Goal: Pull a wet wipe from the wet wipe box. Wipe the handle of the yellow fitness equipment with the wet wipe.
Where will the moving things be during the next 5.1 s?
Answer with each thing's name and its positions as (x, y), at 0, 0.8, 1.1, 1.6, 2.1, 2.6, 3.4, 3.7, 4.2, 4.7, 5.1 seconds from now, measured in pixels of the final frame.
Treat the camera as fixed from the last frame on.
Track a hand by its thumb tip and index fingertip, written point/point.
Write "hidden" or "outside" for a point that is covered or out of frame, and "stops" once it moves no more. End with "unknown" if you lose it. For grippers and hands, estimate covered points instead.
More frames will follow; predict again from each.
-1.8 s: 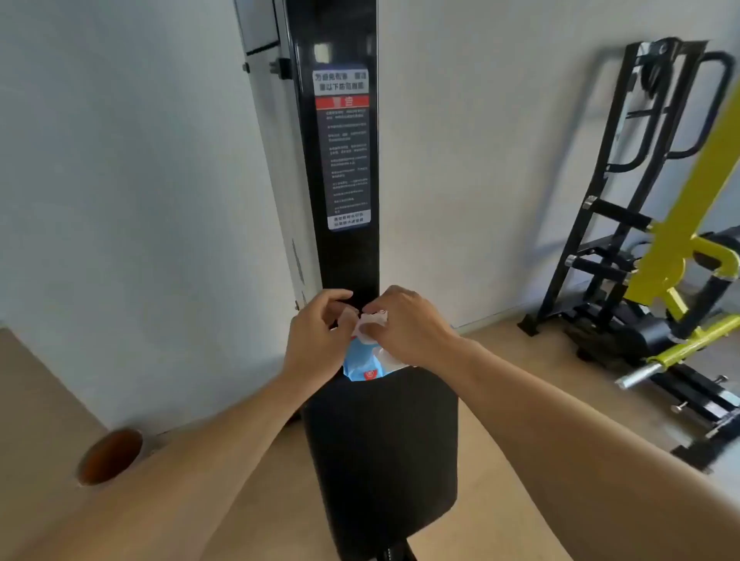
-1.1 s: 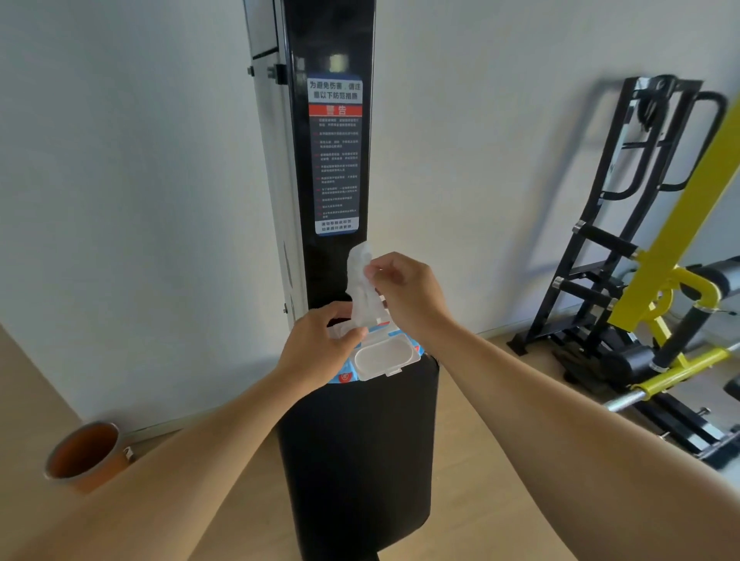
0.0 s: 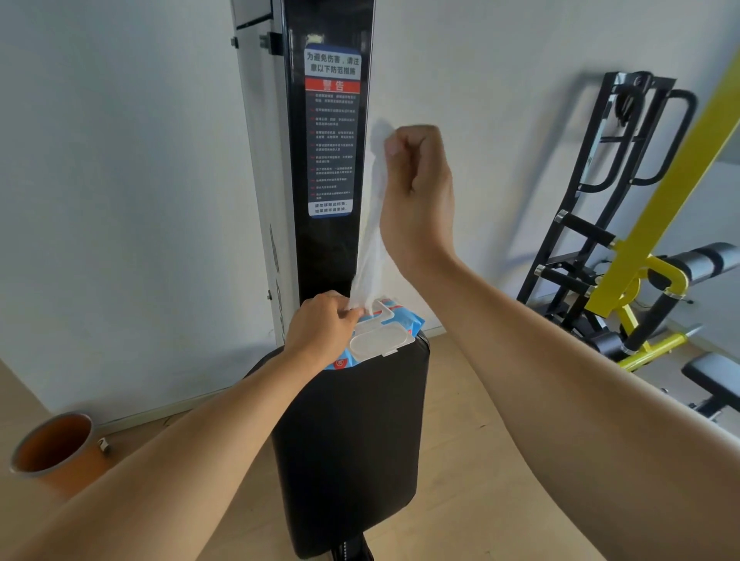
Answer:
white wet wipe: (371, 226) (522, 362) (626, 451) outside outside (707, 301) (675, 302) (661, 314) (666, 314) (654, 318) (658, 317)
left hand: (363, 305)/(349, 305) (531, 333)/(539, 361) (634, 398)/(635, 429) outside (714, 392)/(707, 383) (664, 299)/(660, 296) (664, 280)/(675, 266) (653, 286)/(675, 264) stops
right hand: (401, 145)/(396, 154) (536, 265)/(514, 272) (651, 396)/(637, 403) outside outside (732, 290)/(715, 297) (660, 300)/(668, 294) (643, 308)/(650, 311) (668, 315)/(674, 299) (658, 306)/(663, 304) (659, 307)/(662, 299)

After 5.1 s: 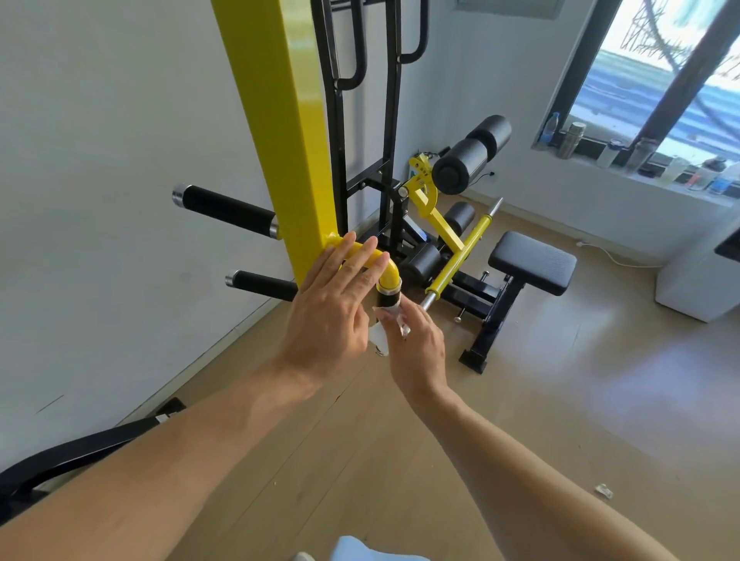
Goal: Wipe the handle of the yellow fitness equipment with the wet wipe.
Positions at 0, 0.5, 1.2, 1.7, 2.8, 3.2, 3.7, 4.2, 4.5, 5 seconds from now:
white wet wipe: (385, 327) (386, 306) (387, 319) (384, 314) (381, 331) (382, 335) (393, 323) (394, 325) (389, 330) (361, 396)
left hand: (357, 298)/(378, 247) (359, 298)/(379, 249) (358, 300)/(379, 248) (357, 305)/(378, 248) (361, 309)/(378, 249) (362, 309)/(378, 249) (363, 308)/(378, 248) (362, 314)/(377, 252) (362, 318)/(377, 256) (351, 319)/(351, 267)
right hand: (382, 311)/(387, 291) (381, 296)/(386, 289) (369, 316)/(383, 312) (371, 301)/(383, 304) (370, 331)/(383, 328) (370, 332)/(381, 330) (375, 319)/(387, 307) (370, 324)/(386, 307) (369, 332)/(383, 323) (360, 391)/(363, 385)

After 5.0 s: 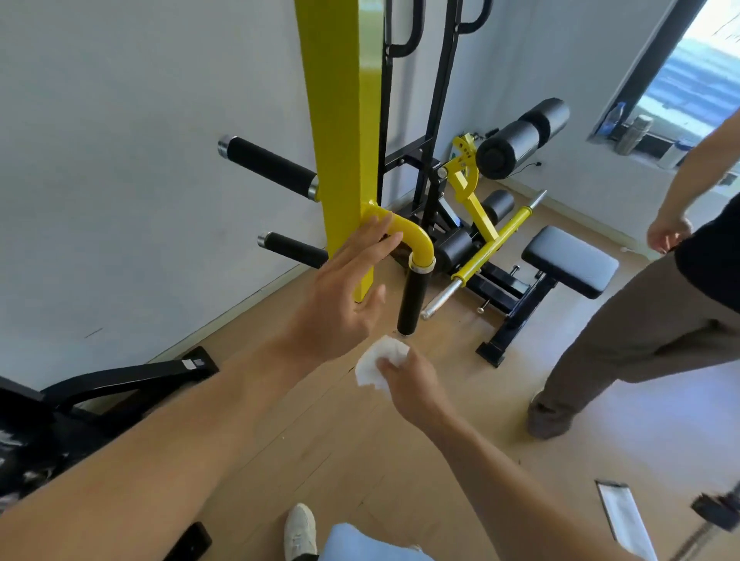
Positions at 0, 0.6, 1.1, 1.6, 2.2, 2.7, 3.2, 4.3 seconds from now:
white wet wipe: (379, 362) (246, 239) (248, 176) (262, 167) (234, 147) (267, 170) stops
left hand: (382, 282)/(389, 230) (217, 244)/(223, 250) (243, 185)/(252, 193) (231, 144)/(237, 134) (229, 142)/(236, 131) (228, 141)/(233, 131) stops
right hand: (379, 357)/(382, 352) (254, 211)/(252, 186) (253, 154)/(257, 142) (273, 172)/(272, 150) (238, 175)/(240, 139) (286, 176)/(281, 153) (286, 174)/(286, 161) (291, 187)/(287, 165)

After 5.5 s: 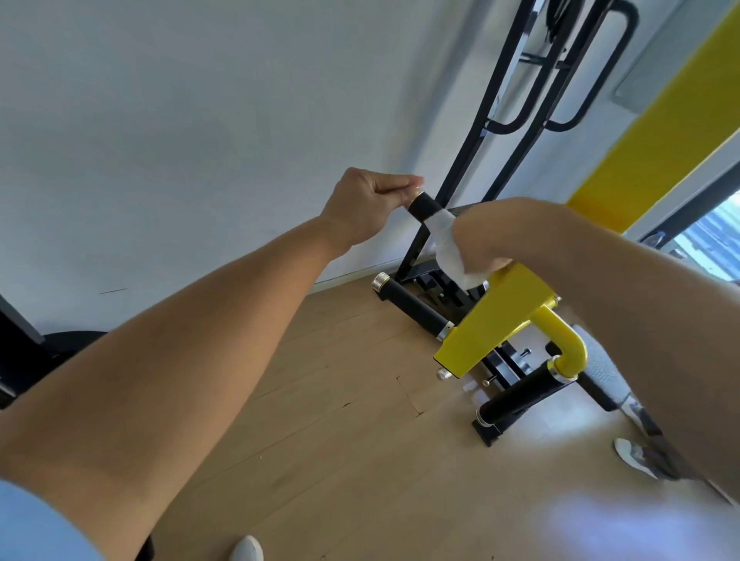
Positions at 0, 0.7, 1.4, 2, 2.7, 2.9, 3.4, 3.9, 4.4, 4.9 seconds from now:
white wet wipe: (449, 249) (410, 267) (386, 337) (392, 266) (402, 306) (387, 297) (385, 301) (392, 306) (396, 314) (389, 297)
left hand: (414, 194)/(418, 184) (401, 197)/(406, 182) (374, 322)/(381, 327) (377, 268)/(391, 258) (386, 284)/(391, 267) (388, 285)/(394, 277) (374, 288)/(386, 267) (378, 282)/(387, 270) (378, 281)/(386, 268) (378, 279)/(386, 264)
right hand: (474, 262)/(471, 252) (458, 278)/(433, 260) (379, 328)/(383, 309) (415, 284)/(400, 270) (425, 316)/(429, 304) (407, 312)/(411, 295) (409, 321)/(411, 276) (404, 307)/(410, 292) (410, 310)/(413, 292) (406, 306)/(407, 290)

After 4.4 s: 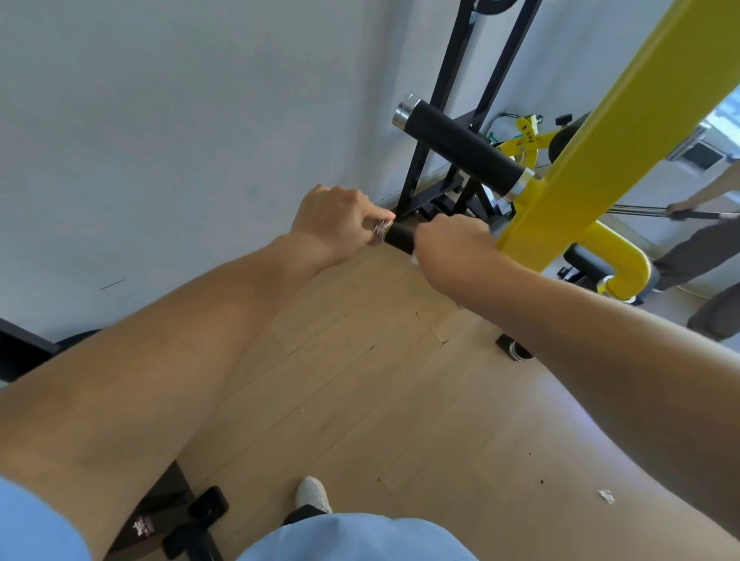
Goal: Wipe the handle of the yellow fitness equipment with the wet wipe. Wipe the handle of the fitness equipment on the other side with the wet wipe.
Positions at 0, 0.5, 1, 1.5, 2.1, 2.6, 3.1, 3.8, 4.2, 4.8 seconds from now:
white wet wipe: (414, 258) (403, 241) (392, 235) (416, 256) hidden hidden hidden (421, 443) outside outside
left hand: (387, 225)/(394, 207) (387, 222)/(392, 203) (386, 226)/(393, 209) (381, 228)/(389, 203) (387, 227)/(394, 203) (386, 224)/(394, 207) (387, 219)/(394, 200) (399, 420)/(406, 439) outside unknown
right hand: (430, 251)/(430, 230) (424, 248)/(422, 228) (408, 241)/(411, 224) (425, 256)/(430, 231) (437, 261)/(438, 236) (440, 251)/(439, 231) (437, 253)/(439, 227) (420, 418)/(426, 436) outside unknown

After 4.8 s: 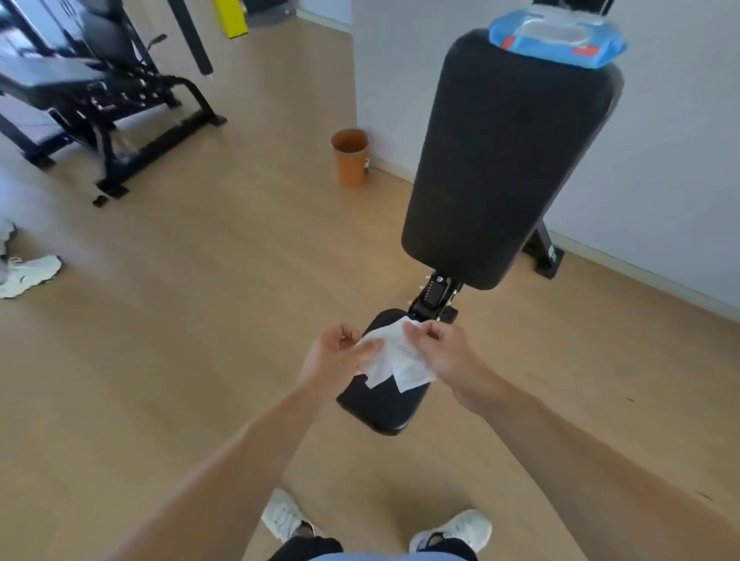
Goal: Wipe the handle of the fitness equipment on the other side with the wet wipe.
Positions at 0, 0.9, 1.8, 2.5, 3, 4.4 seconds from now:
white wet wipe: (395, 355) (199, 158) outside (180, 9) (179, 32) outside
left hand: (381, 340)/(362, 350) (179, 156)/(180, 153) outside outside outside outside
right hand: (401, 320)/(409, 347) (206, 149)/(206, 150) outside (170, 7)/(177, 26) (177, 28)/(174, 31) outside

